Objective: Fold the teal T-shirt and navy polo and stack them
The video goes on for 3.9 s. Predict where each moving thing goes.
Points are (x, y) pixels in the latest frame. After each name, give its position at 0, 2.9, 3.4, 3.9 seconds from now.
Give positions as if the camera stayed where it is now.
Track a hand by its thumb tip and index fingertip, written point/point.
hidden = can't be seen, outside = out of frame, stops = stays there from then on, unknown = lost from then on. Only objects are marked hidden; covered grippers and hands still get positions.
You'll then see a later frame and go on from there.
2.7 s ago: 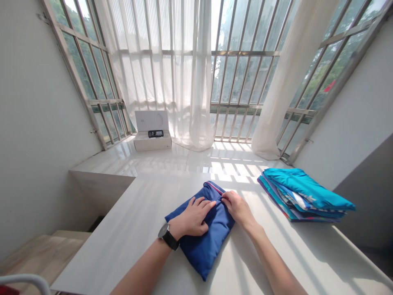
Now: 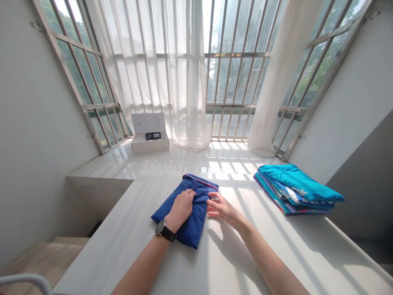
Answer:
navy polo shirt: (187, 210) hidden (308, 177) (309, 190)
left hand: (189, 200)/(197, 195) (209, 199)/(210, 187) (208, 198)/(211, 191) (212, 201)/(215, 199)

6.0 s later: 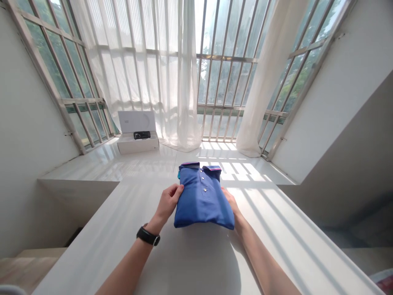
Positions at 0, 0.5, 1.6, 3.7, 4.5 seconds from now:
navy polo shirt: (203, 197) (161, 198) (142, 197) stops
teal T-shirt: (192, 187) (202, 194) (208, 202) (127, 241) (140, 231)
left hand: (186, 185)/(179, 198) (128, 172)/(138, 178) (192, 194)/(191, 191) (84, 172)/(107, 162) (177, 208)/(177, 197)
right hand: (217, 189)/(217, 193) (220, 190)/(218, 181) (215, 198)/(223, 202) (224, 192)/(218, 185) (206, 199)/(204, 187)

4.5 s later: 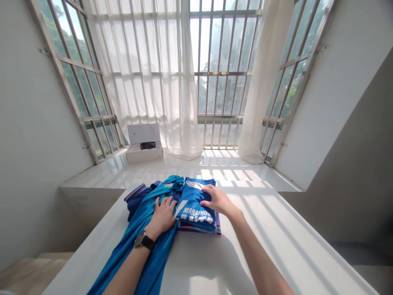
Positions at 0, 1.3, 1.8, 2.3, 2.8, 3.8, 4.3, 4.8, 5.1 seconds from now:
teal T-shirt: (142, 234) (113, 269) stops
blue Marathon T-shirt: (198, 203) (138, 181) (173, 191) stops
teal T-shirt with white print: hidden (197, 205) (197, 207) (195, 190) (138, 194) (150, 204) (180, 207) stops
dark navy patterned shirt: hidden hidden hidden hidden (199, 206) (195, 205) (229, 207) (188, 218) (146, 216)
left hand: (176, 212)/(177, 203) (142, 182)/(127, 169) (184, 211)/(180, 194) (213, 221)/(200, 192) (124, 182)/(116, 168) (165, 221)/(162, 212) (213, 221)/(204, 198) (154, 192)/(152, 184) (146, 197)/(138, 187)
right hand: (203, 203)/(201, 192) (195, 188)/(197, 185) (200, 189)/(198, 188) (203, 174)/(203, 174) (196, 182)/(193, 174) (196, 184)/(194, 186) (237, 154)/(238, 155) unknown

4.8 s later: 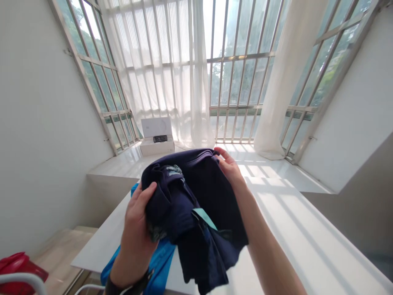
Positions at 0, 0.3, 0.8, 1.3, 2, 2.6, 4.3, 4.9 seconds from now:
dark navy patterned shirt: (193, 213) (154, 206) (159, 205) (154, 205) (128, 196) stops
lavender Li-Ning shirt: (222, 215) (222, 215) (211, 203) (212, 190) (210, 198) (159, 236) (166, 240) (166, 240)
turquoise T-shirt with colorful logo: hidden hidden hidden (207, 210) (207, 210) (207, 210) (103, 183) (154, 195)
left hand: (159, 183)/(158, 176) (154, 187)/(147, 178) (177, 212)/(170, 192) (168, 201)/(158, 190) (185, 211)/(191, 209) (159, 190)/(158, 180) (125, 203)/(106, 181) (172, 203)/(162, 189)

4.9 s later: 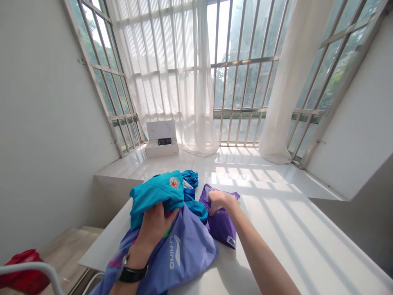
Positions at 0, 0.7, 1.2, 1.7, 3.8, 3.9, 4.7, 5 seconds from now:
purple sports shirt: (221, 217) (226, 178) (165, 173) (157, 196) (238, 224) (236, 221) (216, 223) (220, 222)
left hand: (176, 206)/(166, 191) (222, 217)/(212, 187) (145, 189)/(138, 173) (173, 226)/(164, 204) (225, 213)/(227, 210) (223, 210)/(225, 212) (201, 182)/(205, 186) (201, 183)/(207, 184)
right hand: (210, 214)/(214, 204) (237, 160)/(231, 160) (202, 179)/(195, 181) (183, 221)/(177, 192) (224, 196)/(222, 202) (225, 195)/(223, 200) (225, 209)/(224, 211) (231, 208)/(237, 211)

